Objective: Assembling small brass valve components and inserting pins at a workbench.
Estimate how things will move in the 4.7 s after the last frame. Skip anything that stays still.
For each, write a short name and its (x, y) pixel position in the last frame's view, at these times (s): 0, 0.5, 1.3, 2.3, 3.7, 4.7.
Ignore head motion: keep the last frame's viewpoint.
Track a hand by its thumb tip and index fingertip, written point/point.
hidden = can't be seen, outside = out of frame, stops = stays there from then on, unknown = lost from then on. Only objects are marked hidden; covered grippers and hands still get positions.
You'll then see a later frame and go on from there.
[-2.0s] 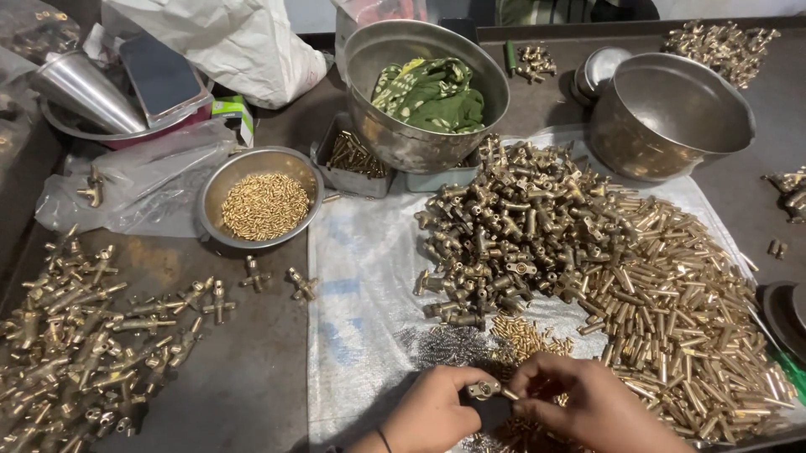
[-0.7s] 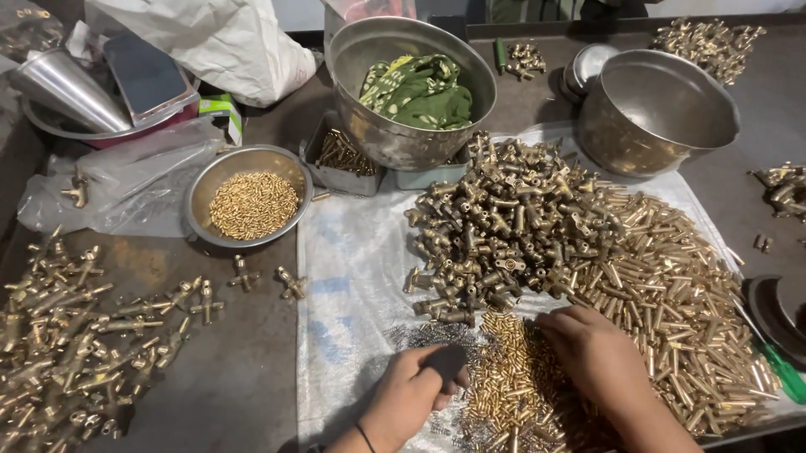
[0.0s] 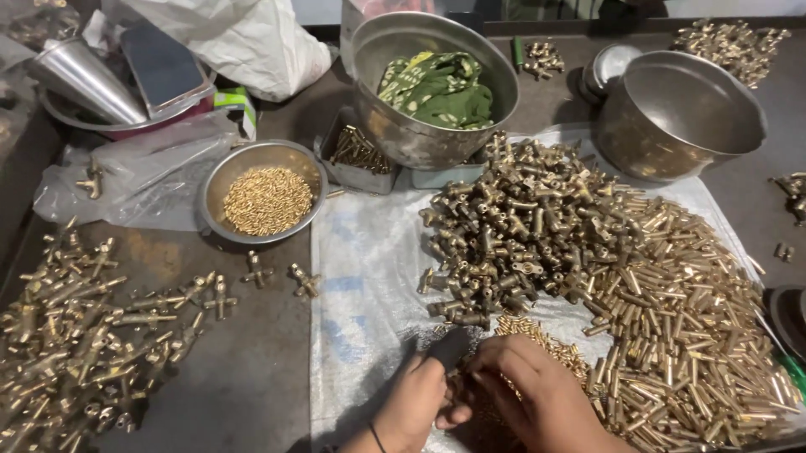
brass valve body: (453, 388) hidden hidden (407, 324) (362, 272) (430, 313)
left hand: (447, 351)/(468, 363) (450, 360)/(463, 372) (466, 394)/(485, 381) (418, 342)/(424, 312) (372, 292)/(379, 257) (446, 332)/(460, 306)
right hand: (487, 386)/(481, 365) (481, 387)/(486, 371) (494, 339)/(493, 311) (533, 409)/(511, 375) (583, 340)/(572, 337) (566, 330)/(550, 306)

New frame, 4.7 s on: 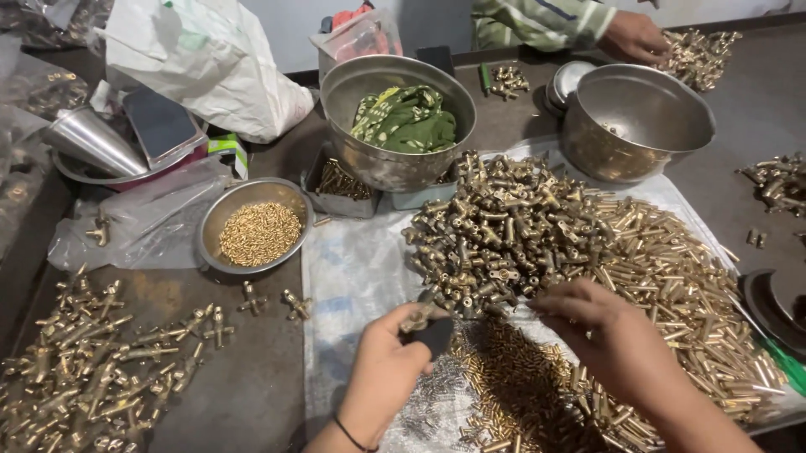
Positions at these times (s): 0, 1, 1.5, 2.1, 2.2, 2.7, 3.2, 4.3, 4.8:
brass valve body: (417, 321) (473, 382) (481, 385) (471, 391) (469, 393) (459, 398) (449, 411) hidden (455, 376)
left hand: (433, 338)/(444, 312) (486, 411)/(502, 383) (476, 416)/(489, 381) (485, 382)/(496, 408) (483, 379)/(497, 394) (465, 365)/(481, 394) (454, 352)/(473, 374) (444, 346)/(464, 335) (476, 390)/(484, 375)
right hand: (546, 325)/(529, 303) (583, 335)/(578, 314) (516, 368)/(507, 353) (537, 336)/(532, 323) (552, 322)/(547, 313) (529, 331)/(522, 312) (479, 391)/(480, 379) (509, 332)/(505, 316) (519, 336)/(515, 306)

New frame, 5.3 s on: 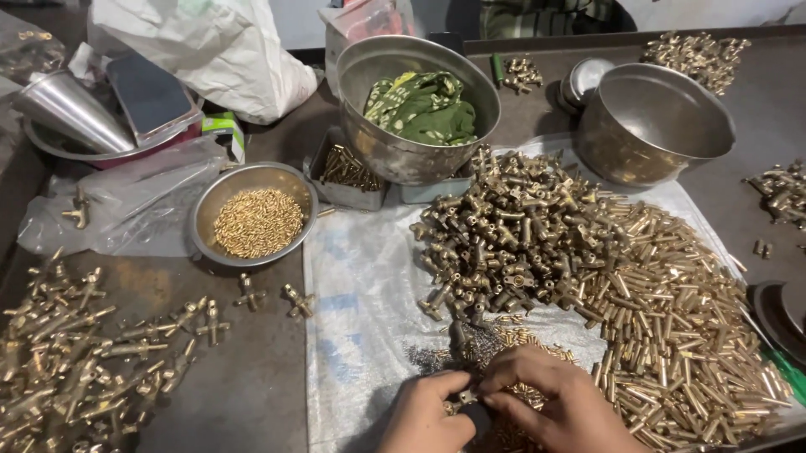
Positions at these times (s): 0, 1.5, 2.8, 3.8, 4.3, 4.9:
brass valve body: (462, 399) (454, 442) (438, 413) (416, 347) (412, 380) (412, 396)
left hand: (478, 411)/(479, 394) (476, 406)/(465, 398) (435, 365)/(454, 368) (428, 352)/(444, 354) (450, 378)/(445, 354) (432, 364)/(438, 350)
right hand: (492, 405)/(490, 393) (496, 417)/(482, 398) (470, 392)/(470, 375) (482, 333)/(483, 322) (469, 347)/(468, 339) (456, 359)/(455, 342)

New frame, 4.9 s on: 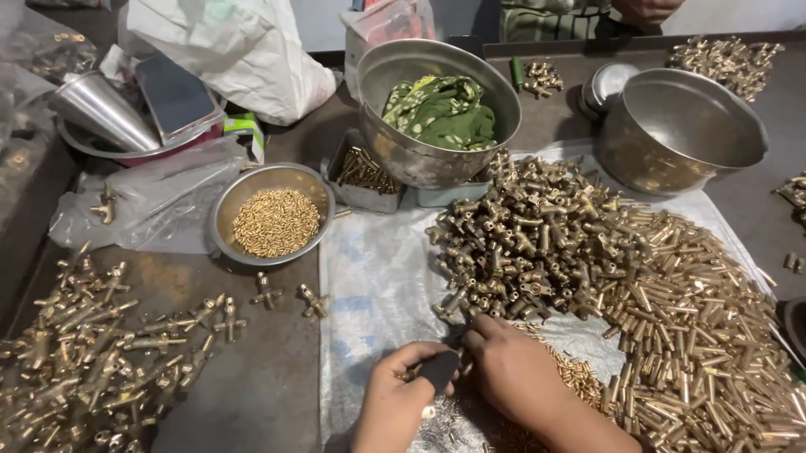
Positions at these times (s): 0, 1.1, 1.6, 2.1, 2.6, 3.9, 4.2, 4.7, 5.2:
brass valve body: (426, 400) (449, 384) (385, 381) (197, 316) (495, 393) hidden (475, 398) (469, 394) hidden
left hand: (448, 368)/(454, 355) (457, 397)/(473, 354) (416, 394)/(416, 365) (204, 357)/(201, 310) (505, 423)/(499, 386) (489, 395)/(503, 400) (472, 377)/(486, 409) (469, 353)/(488, 403) (458, 359)/(481, 387)
right hand: (471, 365)/(471, 348) (504, 388)/(498, 371) (514, 389)/(506, 354) (614, 352)/(600, 314) (539, 407)/(533, 386) (596, 350)/(591, 346) (561, 351)/(558, 333) (524, 380)/(518, 364) (491, 401)/(493, 385)

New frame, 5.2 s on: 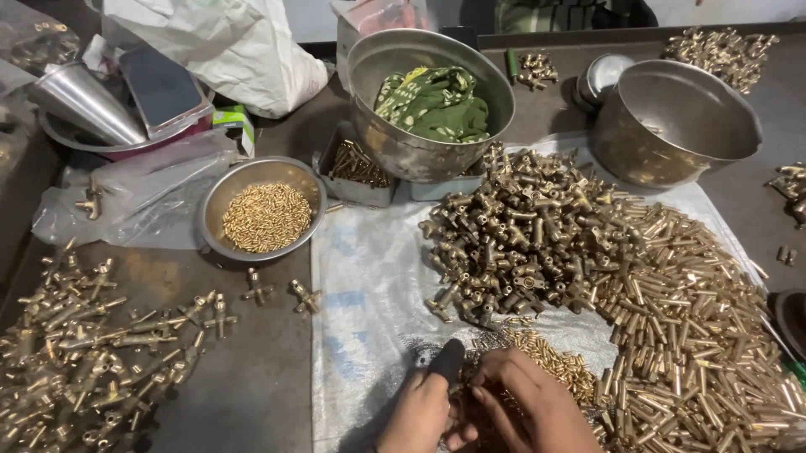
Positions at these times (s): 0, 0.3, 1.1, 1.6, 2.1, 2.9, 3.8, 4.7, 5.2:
brass valve body: hidden hidden hidden hidden (450, 415) (455, 410) (464, 387) hidden hidden
left hand: (449, 355)/(472, 382) (445, 363)/(468, 385) (453, 368)/(477, 378) (456, 372)/(476, 383) (456, 373)/(475, 384) (463, 368)/(472, 392) (460, 361)/(481, 372) (432, 316)/(421, 279) (424, 334)/(428, 299)
right hand: (481, 396)/(483, 380) (479, 396)/(480, 380) (481, 399)/(485, 385) (480, 405)/(484, 391) (484, 408)/(486, 394) (487, 410)/(486, 395) (500, 385)/(500, 361) (537, 412)/(539, 402) (542, 398)/(546, 385)

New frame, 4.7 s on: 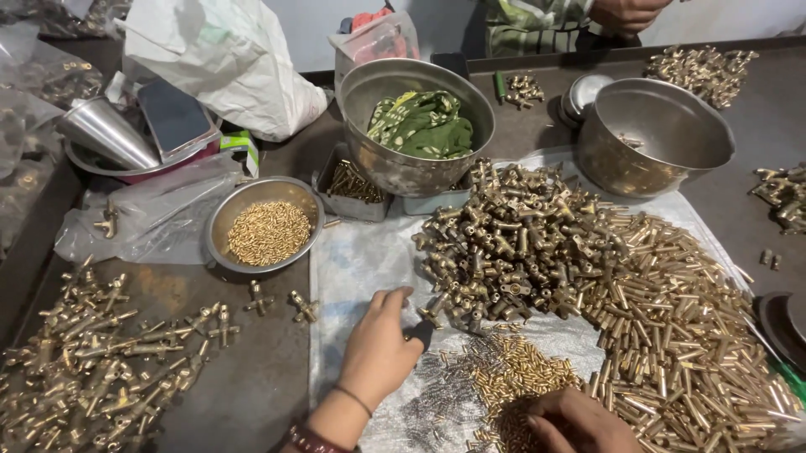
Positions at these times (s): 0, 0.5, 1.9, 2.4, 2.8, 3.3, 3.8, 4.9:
brass valve body: (432, 308) (437, 315) (456, 401) (458, 406) (467, 389) (474, 405) (480, 415) hidden
left hand: (423, 326)/(413, 291) (418, 345)/(422, 311) (485, 414)/(492, 393) (476, 422)/(489, 391) (479, 422)/(481, 393) (486, 426)/(496, 404) (482, 438)/(499, 426) (490, 404)/(490, 407)
right hand: (530, 423)/(533, 413) (535, 408)/(539, 396) (494, 396)/(490, 375) (498, 407)/(500, 399) (587, 385)/(590, 361) (545, 379)/(539, 351) (505, 400)/(498, 386) (460, 333)/(453, 319)

